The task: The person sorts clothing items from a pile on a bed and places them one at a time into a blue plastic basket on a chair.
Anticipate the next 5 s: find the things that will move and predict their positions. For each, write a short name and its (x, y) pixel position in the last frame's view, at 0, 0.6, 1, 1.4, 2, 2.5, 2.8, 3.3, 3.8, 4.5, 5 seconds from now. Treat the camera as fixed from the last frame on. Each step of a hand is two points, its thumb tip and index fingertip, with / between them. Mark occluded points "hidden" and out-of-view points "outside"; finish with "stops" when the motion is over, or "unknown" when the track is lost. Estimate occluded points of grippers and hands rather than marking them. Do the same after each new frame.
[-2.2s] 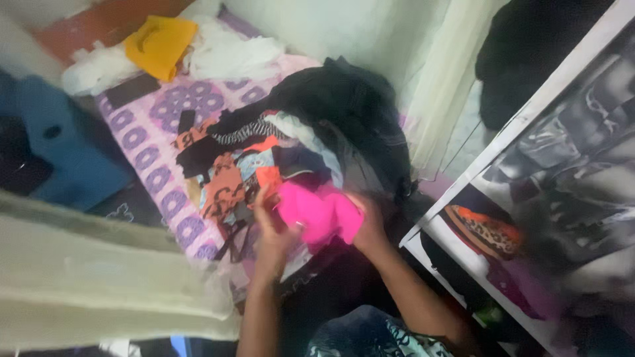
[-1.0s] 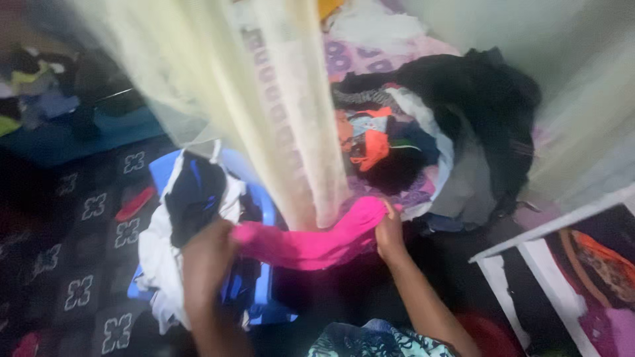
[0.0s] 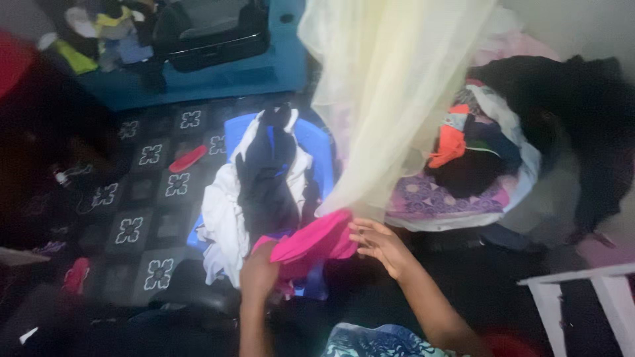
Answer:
bright pink garment: (308, 248) (195, 207) (255, 167) (249, 169) stops
black and green garment with white stripes: (471, 174) (471, 174) (471, 174) (471, 174) (471, 174) (471, 174) (464, 160) (493, 163) (550, 189) (491, 243) (421, 227)
left hand: (275, 256)/(276, 238) (181, 182)/(176, 171) (291, 200)/(288, 194) (366, 258)/(366, 256) (472, 224)/(470, 221) (470, 185)/(465, 181) (463, 178)/(460, 175) (498, 161)/(496, 153) (547, 141)/(566, 119) (447, 194)/(456, 176) (411, 217)/(409, 194)
right hand: (366, 231)/(358, 222) (349, 217)/(342, 215) (385, 221)/(376, 218) (439, 234)/(429, 229) (568, 233)/(553, 230) (561, 205)/(547, 205) (545, 199)/(531, 198) (531, 185)/(531, 186) (591, 203)/(593, 196) (549, 245)/(553, 229) (423, 238)/(420, 213)

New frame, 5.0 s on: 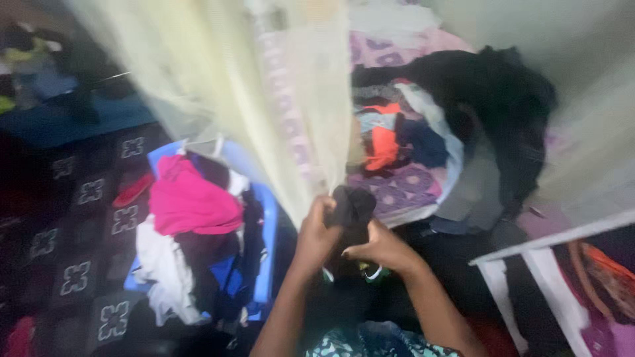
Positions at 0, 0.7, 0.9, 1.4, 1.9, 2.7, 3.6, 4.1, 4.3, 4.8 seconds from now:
black and green garment with white stripes: (352, 233) (247, 259) (200, 266) (210, 234) stops
salmon garment with black lettering: (339, 128) (339, 128) (339, 128) (339, 128) (339, 128) (339, 128) (341, 125) (358, 103) (392, 112) (460, 177)
left hand: (337, 227)/(332, 205) (231, 272)/(224, 254) (182, 231)/(173, 217) (268, 218)/(260, 212) (402, 250)/(397, 245) (407, 197)/(400, 193) (357, 141)/(350, 135) (356, 114)/(354, 114) (374, 115)/(375, 114) (406, 143)/(403, 135)
right hand: (353, 244)/(349, 219) (273, 258)/(268, 232) (284, 243)/(280, 230) (320, 239)/(319, 229) (412, 228)/(404, 224) (463, 183)/(455, 185) (428, 169)/(419, 176) (424, 171)/(422, 173) (424, 159)/(431, 149) (497, 183)/(492, 178)

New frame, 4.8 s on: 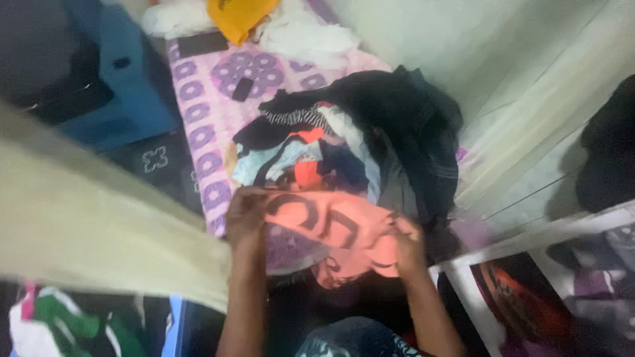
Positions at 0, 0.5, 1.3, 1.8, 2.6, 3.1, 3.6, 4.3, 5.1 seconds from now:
salmon garment with black lettering: (337, 230) outside outside outside outside outside outside (72, 247) (72, 247)
left hand: (271, 200)/(265, 192) (129, 314)/(131, 309) outside/(159, 339) outside/(137, 347) outside outside (37, 266)/(15, 257) (279, 302)/(277, 296) (310, 222)/(307, 222)
right hand: (386, 224)/(383, 217) (400, 241)/(385, 242) (265, 274)/(253, 278) (176, 342)/(181, 322) outside/(121, 342) (110, 349)/(116, 336) (167, 327)/(172, 316) (311, 295)/(310, 287) (359, 211)/(355, 211)

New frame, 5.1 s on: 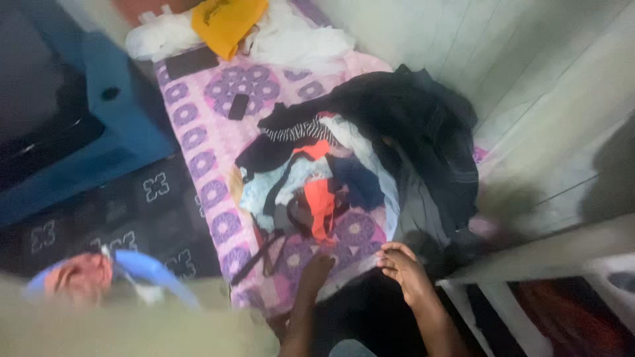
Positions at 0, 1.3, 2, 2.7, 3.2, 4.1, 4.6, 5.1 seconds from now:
light blue patterned garment with dark trim: (283, 183) (292, 190) (351, 329) outside outside outside outside outside
left hand: (334, 260)/(329, 258) (343, 223)/(342, 217) (282, 329)/(262, 309) outside outside outside (51, 356)/(0, 335) outside
right hand: (390, 250)/(385, 249) (350, 239)/(359, 226) (404, 302)/(407, 293) outside outside outside outside outside

